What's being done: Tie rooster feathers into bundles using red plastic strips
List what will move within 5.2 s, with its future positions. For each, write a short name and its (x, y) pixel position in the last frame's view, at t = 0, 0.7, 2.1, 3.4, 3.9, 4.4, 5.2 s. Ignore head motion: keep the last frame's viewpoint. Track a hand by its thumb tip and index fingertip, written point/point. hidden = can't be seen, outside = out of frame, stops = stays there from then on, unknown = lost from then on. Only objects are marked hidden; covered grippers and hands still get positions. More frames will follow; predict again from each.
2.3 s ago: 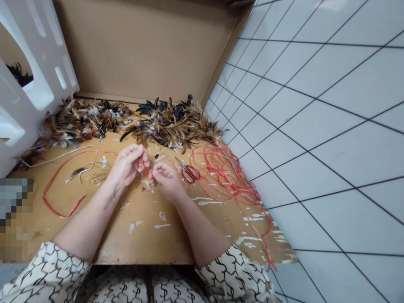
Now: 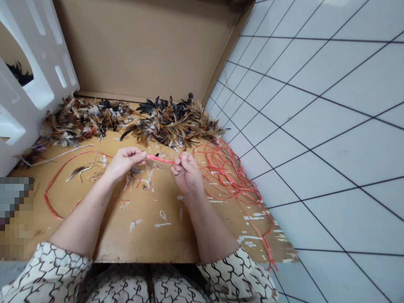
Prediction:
long red plastic strip: (158, 159) (147, 166) (160, 164) (144, 171) (147, 182) (165, 163) (151, 157)
left hand: (151, 154)/(145, 159) (155, 146)/(148, 162) (157, 166)/(151, 172) (154, 150)/(147, 161) (163, 162)/(155, 164) (162, 166)/(158, 174) (142, 143)/(140, 152)
right hand: (180, 151)/(183, 159) (149, 169)/(152, 170) (173, 156)/(179, 160) (146, 174)/(150, 171) (151, 169)/(156, 166) (172, 155)/(178, 159) (168, 158)/(173, 162)

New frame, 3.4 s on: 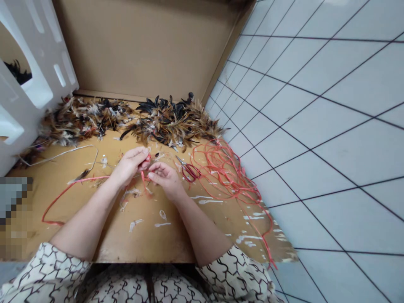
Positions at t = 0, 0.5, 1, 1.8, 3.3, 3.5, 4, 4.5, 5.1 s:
long red plastic strip: (145, 171) (147, 182) (165, 163) (151, 157) (165, 161) (159, 160) (137, 161) (147, 161) (159, 166)
left hand: (154, 149)/(147, 161) (163, 161)/(156, 164) (162, 166)/(158, 174) (142, 142)/(140, 152) (159, 162)/(156, 171) (153, 156)/(146, 165) (139, 136)/(134, 146) (149, 144)/(156, 153) (160, 155)/(161, 163)
right hand: (146, 174)/(150, 171) (151, 169)/(156, 166) (172, 155)/(178, 159) (168, 158)/(173, 161) (175, 153)/(180, 161) (178, 151)/(182, 160) (150, 171)/(151, 174) (153, 165)/(154, 161) (153, 166)/(155, 169)

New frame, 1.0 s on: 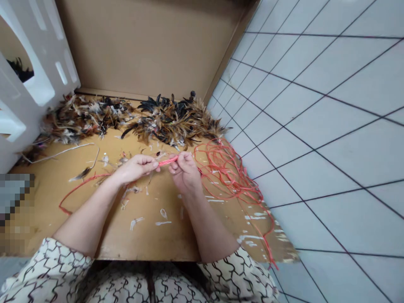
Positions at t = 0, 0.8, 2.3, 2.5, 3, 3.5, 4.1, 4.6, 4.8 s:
long red plastic strip: (166, 162) (152, 156) (166, 160) (160, 159) (138, 159) (149, 160) (160, 165) (165, 161) (157, 152)
left hand: (163, 164)/(159, 173) (143, 141)/(141, 150) (160, 161)/(157, 170) (154, 154)/(147, 164) (140, 134)/(135, 145) (150, 142)/(157, 152) (161, 154)/(162, 162) (164, 164)/(160, 170) (157, 153)/(154, 162)
right hand: (174, 154)/(179, 158) (169, 156)/(174, 160) (177, 152)/(181, 160) (180, 150)/(183, 159) (151, 169)/(152, 172) (154, 164)/(155, 160) (154, 164)/(156, 168) (168, 157)/(168, 160) (172, 158)/(176, 156)

